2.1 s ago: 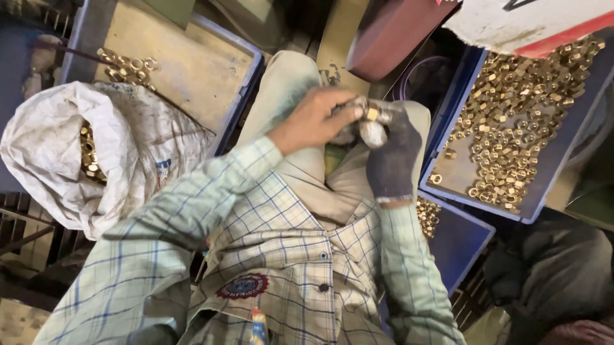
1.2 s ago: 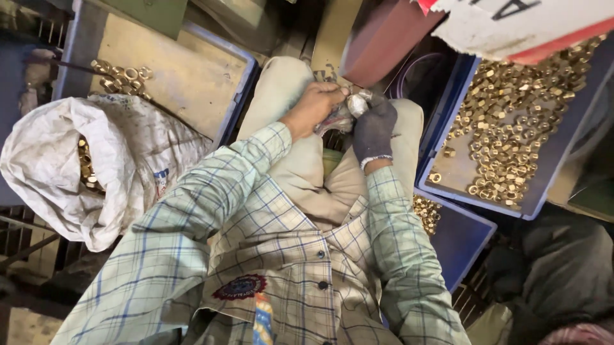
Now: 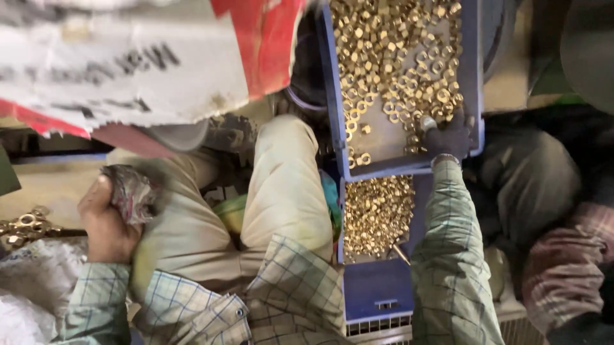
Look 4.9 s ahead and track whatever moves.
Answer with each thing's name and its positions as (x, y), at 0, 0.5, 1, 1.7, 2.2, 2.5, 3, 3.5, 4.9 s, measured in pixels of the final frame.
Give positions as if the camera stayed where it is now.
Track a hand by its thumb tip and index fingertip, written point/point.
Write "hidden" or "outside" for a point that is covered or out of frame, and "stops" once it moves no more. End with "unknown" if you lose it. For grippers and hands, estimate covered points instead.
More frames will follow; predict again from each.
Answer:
dirty grey cloth rag: (132, 194) (137, 189) (131, 203) (127, 199) (126, 194) (125, 201) (189, 224) (148, 254) (156, 243)
handful of brass nuts: hidden hidden hidden hidden hidden (388, 156) (241, 221) (195, 259) (202, 270)
left hand: (104, 174)/(122, 167) (111, 173)/(129, 168) (99, 185)/(114, 179) (94, 183)/(111, 178) (98, 181)/(115, 174) (91, 188)/(108, 179) (195, 239)/(179, 208) (163, 244)/(160, 230) (131, 227)/(158, 215)
right hand: (422, 120)/(458, 106) (376, 122)/(387, 121) (371, 147)/(376, 140) (345, 149)/(352, 141) (349, 160)/(356, 153) (377, 153)/(386, 151) (255, 202)/(241, 188) (185, 261)/(175, 237) (188, 236)/(174, 227)

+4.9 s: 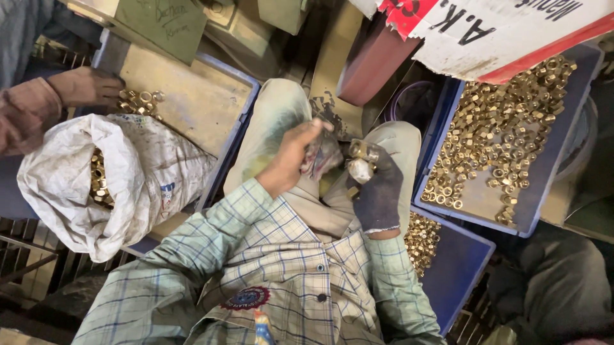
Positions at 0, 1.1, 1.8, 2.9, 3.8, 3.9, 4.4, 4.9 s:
dirty grey cloth rag: (324, 153) (329, 140) (329, 132) (329, 130) (330, 130) (329, 131) (334, 128) (331, 137)
handful of brass nuts: (353, 192) hidden hidden hidden hidden hidden hidden (346, 153)
brass hex nut: (359, 149) (351, 120) (346, 109) (346, 107) (349, 106) (346, 106) (354, 119) (351, 114)
left hand: (324, 129)/(337, 134) (344, 116)/(349, 125) (339, 109)/(346, 115) (341, 108)/(347, 116) (340, 108)/(345, 117) (339, 106)/(345, 115) (343, 113)/(346, 113) (341, 114)/(346, 125)
right hand: (360, 161)/(356, 147) (352, 133)/(352, 121) (352, 121)/(350, 108) (358, 127)/(353, 115) (363, 117)/(353, 113) (363, 120)/(352, 116) stops

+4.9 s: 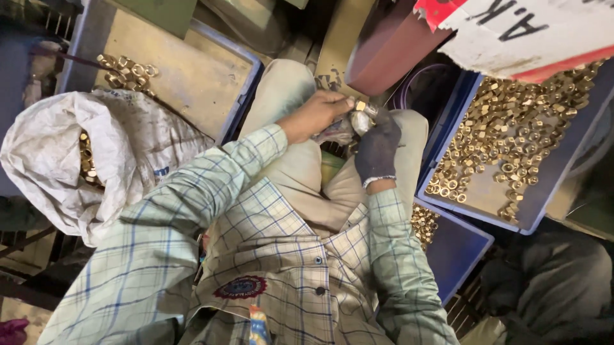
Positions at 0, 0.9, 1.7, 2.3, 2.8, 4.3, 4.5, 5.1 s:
dirty grey cloth rag: (338, 130) (342, 149) (341, 126) (338, 128) (356, 155) (335, 153) (337, 146) (337, 131)
handful of brass nuts: (353, 148) (365, 175) (354, 148) hidden hidden (370, 190) (370, 188) hidden
brass hex nut: (361, 106) (370, 133) (363, 103) (356, 104) (388, 151) hidden hidden hidden
brass hex nut: hidden hidden hidden hidden hidden (359, 150) (364, 148) (362, 109)
left hand: (350, 107)/(355, 118) (356, 116)/(358, 124) (355, 101)/(356, 105) (348, 101)/(354, 111) (365, 131)/(371, 128) (354, 168)/(363, 143) (351, 157)/(357, 134) (354, 109)/(358, 119)
right hand: (374, 118)/(364, 110) (376, 133)/(368, 123) (371, 117)/(363, 110) (362, 125)/(363, 111) (386, 158)/(392, 147) (367, 169)/(363, 153) (372, 158)/(366, 146) (369, 121)/(366, 107)

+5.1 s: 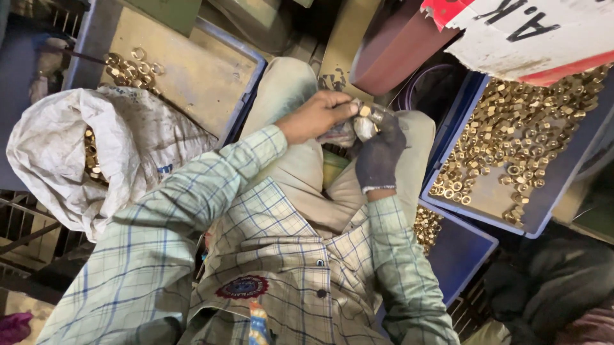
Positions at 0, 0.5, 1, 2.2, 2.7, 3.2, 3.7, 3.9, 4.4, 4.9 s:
dirty grey cloth rag: (339, 133) (337, 124) (345, 139) (348, 141) (340, 127) (346, 147) (338, 133) (341, 130) (339, 125) (343, 138)
brass hex nut: (365, 111) (359, 96) (370, 119) (374, 121) (360, 100) (372, 128) (362, 110) (364, 103) (359, 99) (371, 118)
left hand: (357, 111)/(361, 121) (352, 94)/(359, 103) (359, 106)/(361, 111) (362, 107)/(363, 117) (354, 95)/(359, 107) (358, 113)/(359, 118) (354, 105)/(360, 116) (355, 102)/(359, 113) (352, 98)/(355, 108) (358, 113)/(361, 121)
right hand: (371, 123)/(368, 109) (367, 112)/(360, 99) (375, 125)/(367, 114) (382, 125)/(371, 116) (369, 118)/(370, 107) (376, 135)/(368, 123) (374, 122)/(365, 111) (367, 122)/(368, 108) (367, 110)/(364, 97) (378, 127)/(370, 112)

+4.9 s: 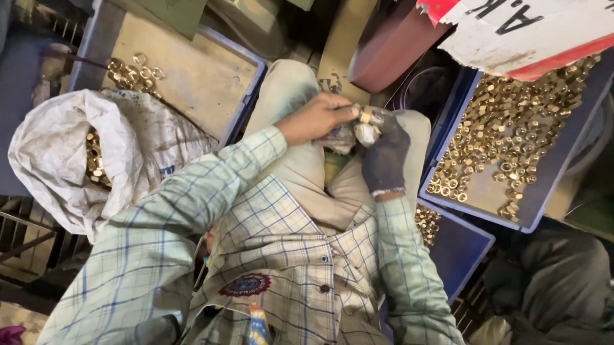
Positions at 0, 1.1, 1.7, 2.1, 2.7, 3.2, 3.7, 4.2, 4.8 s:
dirty grey cloth rag: (339, 137) (340, 145) (334, 125) (349, 142) (379, 156) (368, 155) (336, 176) (341, 156) (341, 138)
handful of brass nuts: hidden hidden hidden hidden (482, 268) (388, 181) hidden hidden hidden
brass hex nut: (366, 117) (370, 123) (350, 99) (376, 127) (499, 247) hidden hidden hidden hidden
brass hex nut: hidden hidden hidden hidden hidden hidden (364, 153) (379, 146) (366, 118)
left hand: (353, 112)/(356, 120) (356, 110)/(358, 118) (347, 94)/(353, 104) (358, 120)/(365, 119) (388, 149)/(388, 145) (379, 171)/(390, 149) (355, 168)/(355, 171) (356, 130)/(367, 139) (357, 113)/(358, 122)
right hand: (374, 125)/(364, 111) (375, 130)/(368, 117) (366, 110)/(360, 101) (368, 138)/(380, 124) (487, 255)/(484, 242) (430, 158)/(392, 138) (369, 179)/(373, 154) (375, 155)/(375, 142) (367, 126)/(367, 116)

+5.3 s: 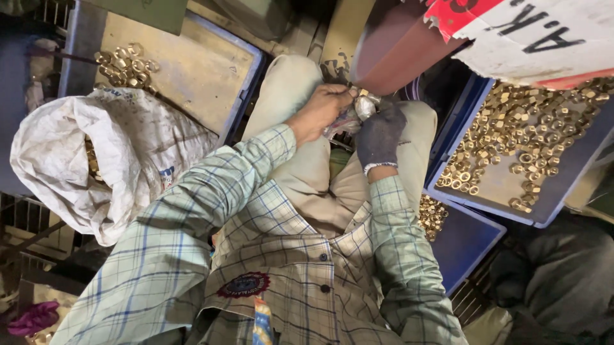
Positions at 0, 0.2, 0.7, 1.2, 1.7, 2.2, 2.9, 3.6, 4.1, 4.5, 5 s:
dirty grey cloth rag: (342, 124) (342, 121) (351, 138) (342, 120) (348, 140) (343, 122) (347, 149) (344, 118) (351, 146) (343, 124) (350, 121)
brass hex nut: (363, 93) (362, 93) (377, 116) (363, 92) (377, 124) (366, 93) (378, 126) (363, 90) (381, 122) (363, 95) (374, 103)
left hand: (356, 92)/(362, 100) (356, 92)/(361, 101) (363, 109)/(365, 120) (357, 91)/(363, 102) (364, 106)/(365, 109) (356, 94)/(361, 106) (364, 107)/(366, 113) (357, 91)/(363, 102) (364, 110)/(366, 119) (356, 93)/(362, 104) (364, 101)/(365, 100)
right hand: (371, 110)/(368, 99) (371, 106)/(364, 96) (384, 121)/(377, 112) (374, 103)/(365, 94) (379, 130)/(379, 114) (371, 103)/(371, 95) (384, 129)/(379, 118) (376, 101)/(366, 93) (383, 126)/(378, 118) (377, 105)/(369, 99) (379, 112)/(373, 103)

